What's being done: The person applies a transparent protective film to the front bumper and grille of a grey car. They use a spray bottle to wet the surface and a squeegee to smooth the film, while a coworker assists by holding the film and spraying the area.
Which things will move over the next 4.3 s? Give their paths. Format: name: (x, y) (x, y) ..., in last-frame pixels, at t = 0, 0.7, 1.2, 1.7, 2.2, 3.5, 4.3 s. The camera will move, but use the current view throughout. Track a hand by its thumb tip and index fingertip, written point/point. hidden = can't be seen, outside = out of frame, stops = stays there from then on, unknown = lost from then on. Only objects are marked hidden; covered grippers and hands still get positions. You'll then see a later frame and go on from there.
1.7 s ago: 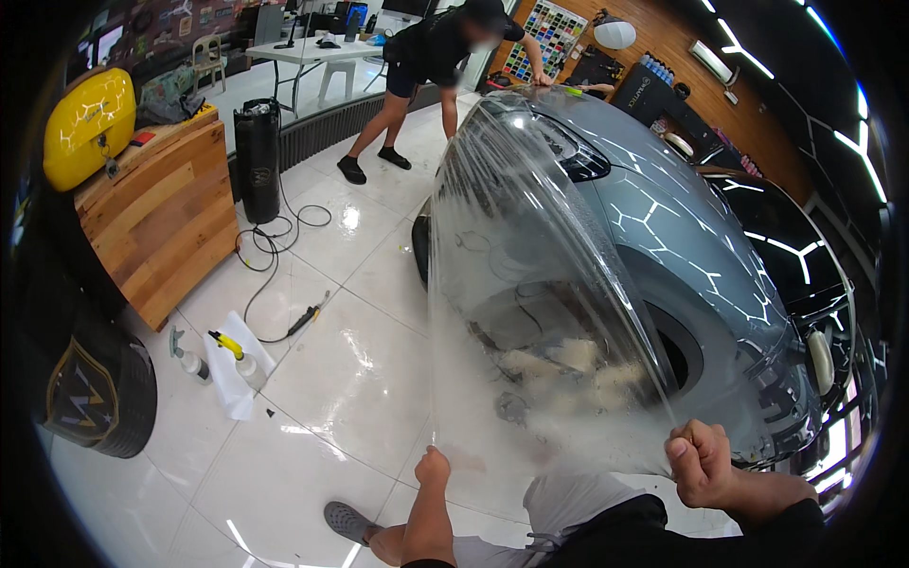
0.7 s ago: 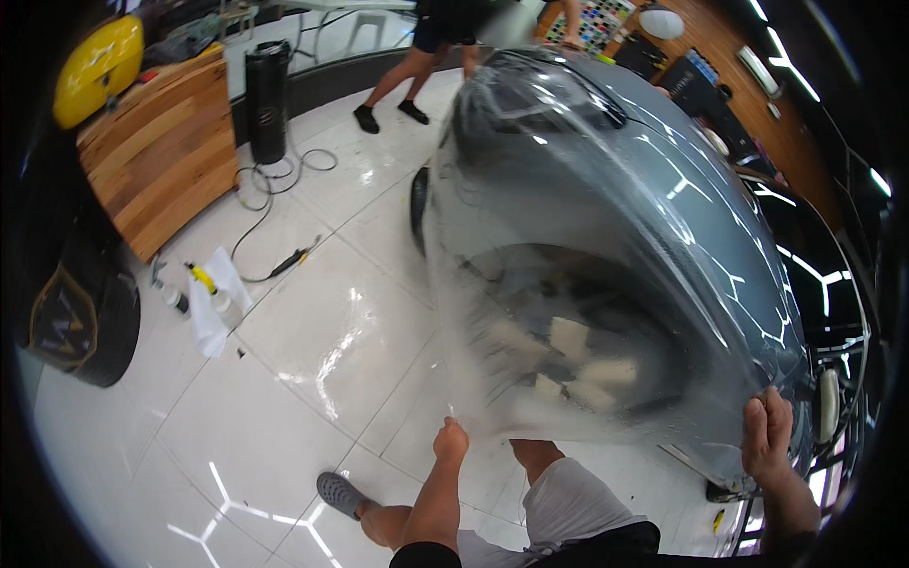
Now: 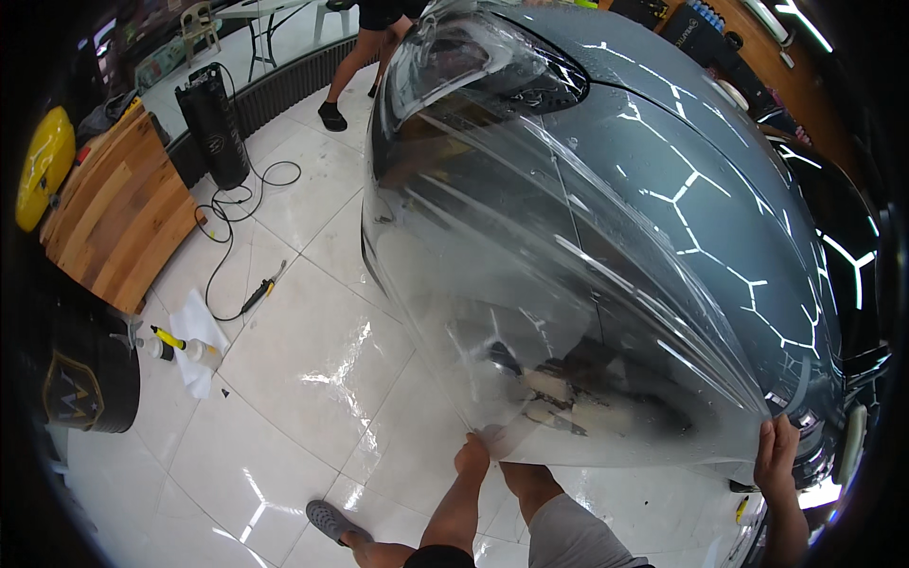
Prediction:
transparent protective film sheet: (547, 284) (534, 261) (541, 278) (540, 290) (528, 254) (496, 200) (438, 80)
left hand: (478, 443)/(472, 443) (515, 397)/(511, 397) (520, 395)/(518, 399) (506, 410)/(506, 416) (472, 370)/(458, 354) (363, 213)/(366, 180) (199, 257)/(200, 260)
right hand: (768, 424)/(769, 441) (780, 382)/(786, 393) (795, 381)/(815, 365) (787, 369)/(815, 338) (766, 398)/(806, 357) (725, 325)/(756, 338) (612, 78)/(638, 77)

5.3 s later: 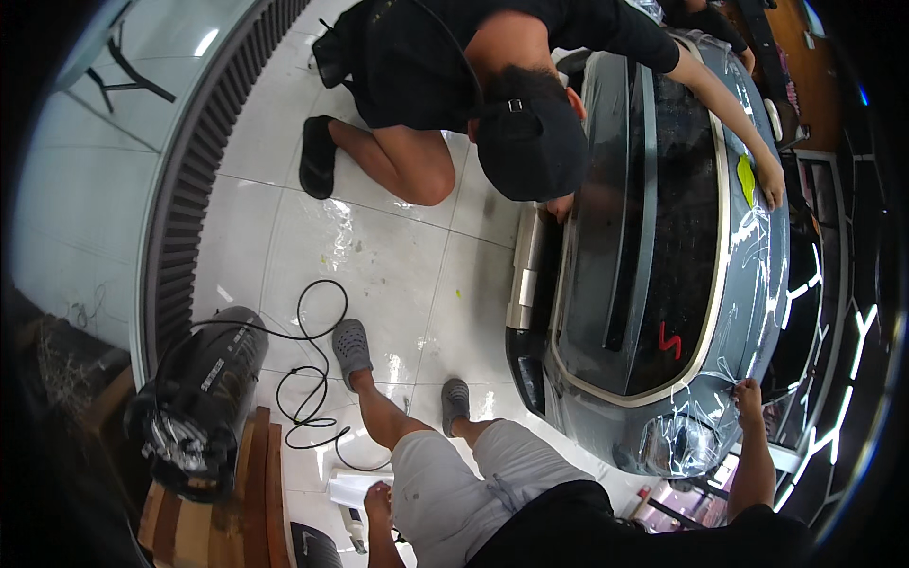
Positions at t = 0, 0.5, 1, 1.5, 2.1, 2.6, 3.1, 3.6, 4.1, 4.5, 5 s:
transparent protective film sheet: (646, 298) (646, 266) (656, 215) (638, 220) (654, 205) (672, 210) (664, 213) (679, 221) (689, 257) (683, 268) (673, 241)
left hand: (381, 486)/(384, 482) (330, 464)/(332, 464) (383, 288)/(385, 287) (311, 222)/(310, 223) (330, 175)/(324, 180) (384, 229)/(368, 223) (395, 253)/(381, 247) (429, 153)/(424, 152) (500, 306)/(493, 292) (490, 318)/(480, 300) (496, 337)/(483, 323)
right hand: (737, 387)/(739, 385) (717, 398)/(719, 397) (714, 388)/(714, 392) (712, 399)/(712, 402) (714, 391)/(712, 394) (722, 390)/(719, 393) (719, 369)/(717, 372) (712, 408)/(708, 407) (713, 407)/(708, 406) (715, 408)/(710, 412) (726, 393)/(723, 398)

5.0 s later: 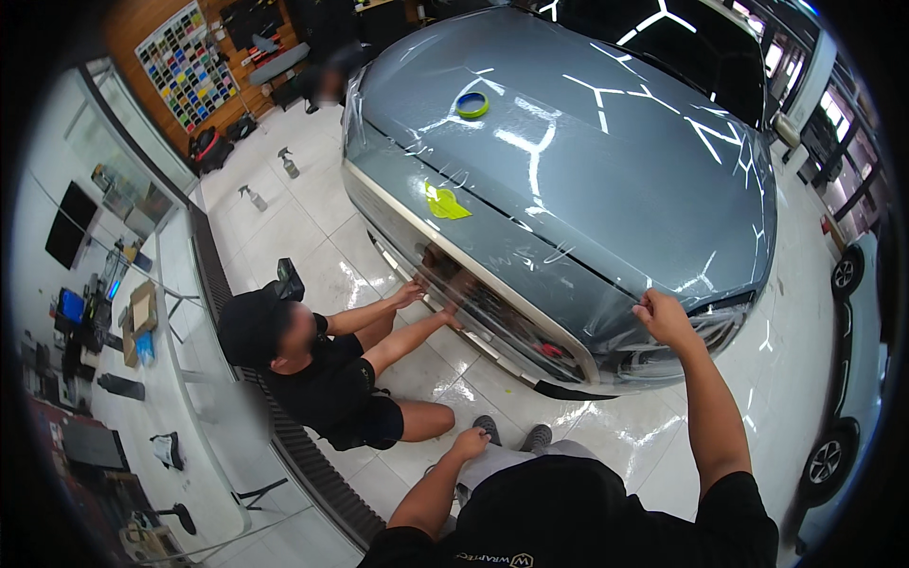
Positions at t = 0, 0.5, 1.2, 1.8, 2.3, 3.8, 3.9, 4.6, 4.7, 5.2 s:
transparent protective film sheet: (497, 277) (498, 274) (507, 293) (511, 289) (539, 303) (649, 349) (649, 349) (664, 333) (660, 336) (681, 337)
left hand: (489, 438)/(483, 435) (455, 443)/(450, 444) (560, 481)/(551, 482) (516, 482)/(513, 481) (549, 463)/(545, 465) (686, 397)/(677, 397) (694, 391)/(686, 391) (725, 409)/(718, 409) (732, 398)/(726, 399) (738, 326)/(733, 324)
right hand: (637, 310)/(647, 307) (645, 307)/(650, 307) (633, 308)/(635, 306) (647, 310)/(649, 305) (684, 329)/(686, 330) (757, 257)/(758, 244) (758, 256)/(759, 242) (753, 235)/(752, 233) (750, 236)/(749, 236) (776, 298)/(775, 299)

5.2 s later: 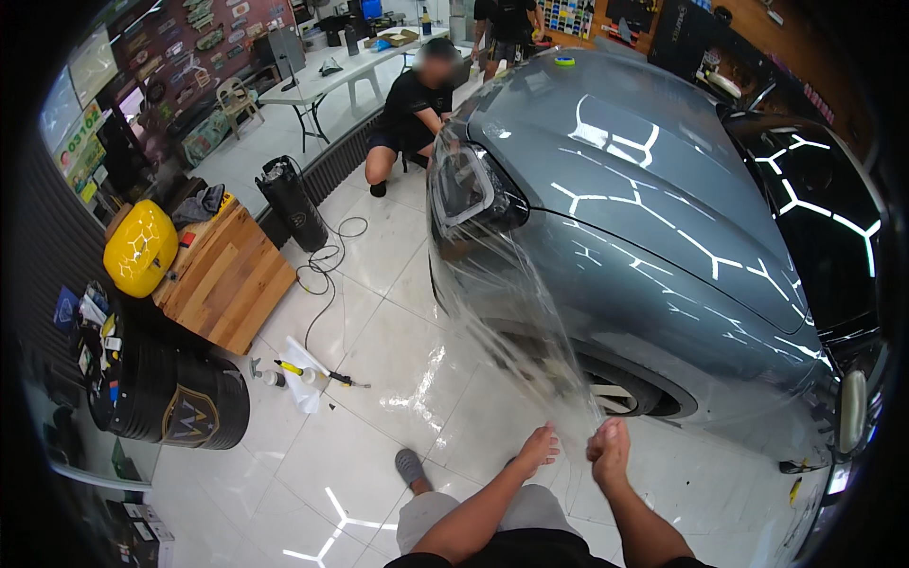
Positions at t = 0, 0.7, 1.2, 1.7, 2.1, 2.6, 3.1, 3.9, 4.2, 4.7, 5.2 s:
transparent protective film sheet: (504, 298) (448, 331) (502, 354) (461, 353) (456, 347) (441, 333) (469, 341) (526, 349) (552, 351) (544, 355) (551, 324)
left hand: (548, 429)/(552, 431) (432, 425)/(436, 428) (430, 416)/(442, 428) (369, 403)/(373, 411) (364, 405)/(367, 414) (364, 400)/(370, 407) (383, 415)/(385, 421) (454, 438)/(456, 445) (477, 437)/(477, 443) (481, 436)/(481, 443) (517, 418)/(517, 423)
right hand: (600, 431)/(599, 438) (432, 513)/(437, 524) (401, 525)/(406, 537) (348, 510)/(357, 523) (331, 507)/(337, 521) (356, 492)/(369, 508) (383, 511)/(391, 525) (567, 531)/(573, 539) (636, 503)/(639, 509) (672, 492)/(675, 489) (707, 441)/(708, 441)

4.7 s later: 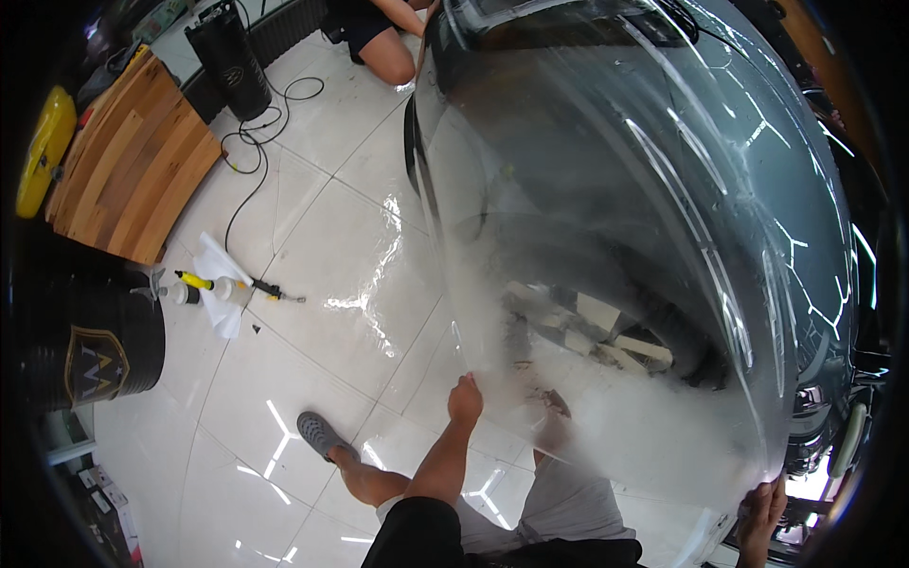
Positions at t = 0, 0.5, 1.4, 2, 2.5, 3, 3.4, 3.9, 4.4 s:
transparent protective film sheet: (596, 263) (605, 216) (590, 185) (576, 175) (567, 120) (520, 78) outside outside outside
left hand: (472, 374)/(470, 384) (521, 351)/(518, 356) (525, 346)/(523, 350) (484, 355)/(486, 356) (208, 406)/(208, 412) (200, 413)/(203, 408) (192, 354)/(195, 350) (206, 186)/(207, 191) (363, 123)/(364, 134)
right hand: (768, 486)/(764, 479) (796, 419)/(792, 418) (799, 391)/(801, 392) (776, 386)/(781, 382) (806, 300)/(784, 338) (791, 309)/(778, 342) (766, 75)/(780, 77) outside outside

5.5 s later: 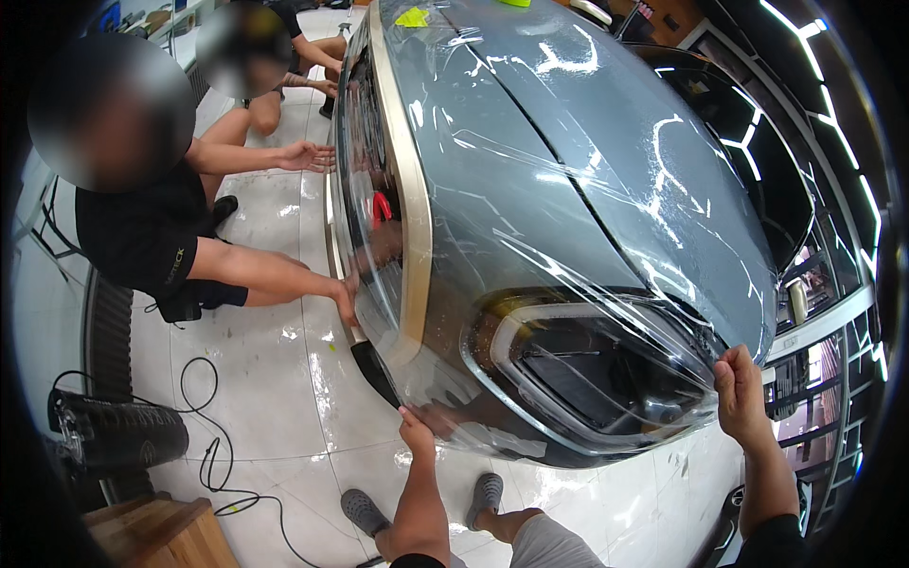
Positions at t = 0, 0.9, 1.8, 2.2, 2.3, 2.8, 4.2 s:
transparent protective film sheet: (490, 284) (493, 273) (479, 261) (474, 265) (480, 271) (474, 277) (497, 154)
left hand: (399, 407)/(420, 409) (408, 400)/(425, 409) (408, 401)/(423, 409) (403, 403)/(423, 414) (410, 407)/(431, 422) (410, 412)/(424, 417) (541, 200)/(542, 198)
right hand: (719, 361)/(722, 367) (672, 307)/(684, 304) (665, 307)/(666, 321) (673, 321)/(680, 324) (687, 344)/(691, 346) (701, 353)/(704, 360) (645, 279)/(643, 292)

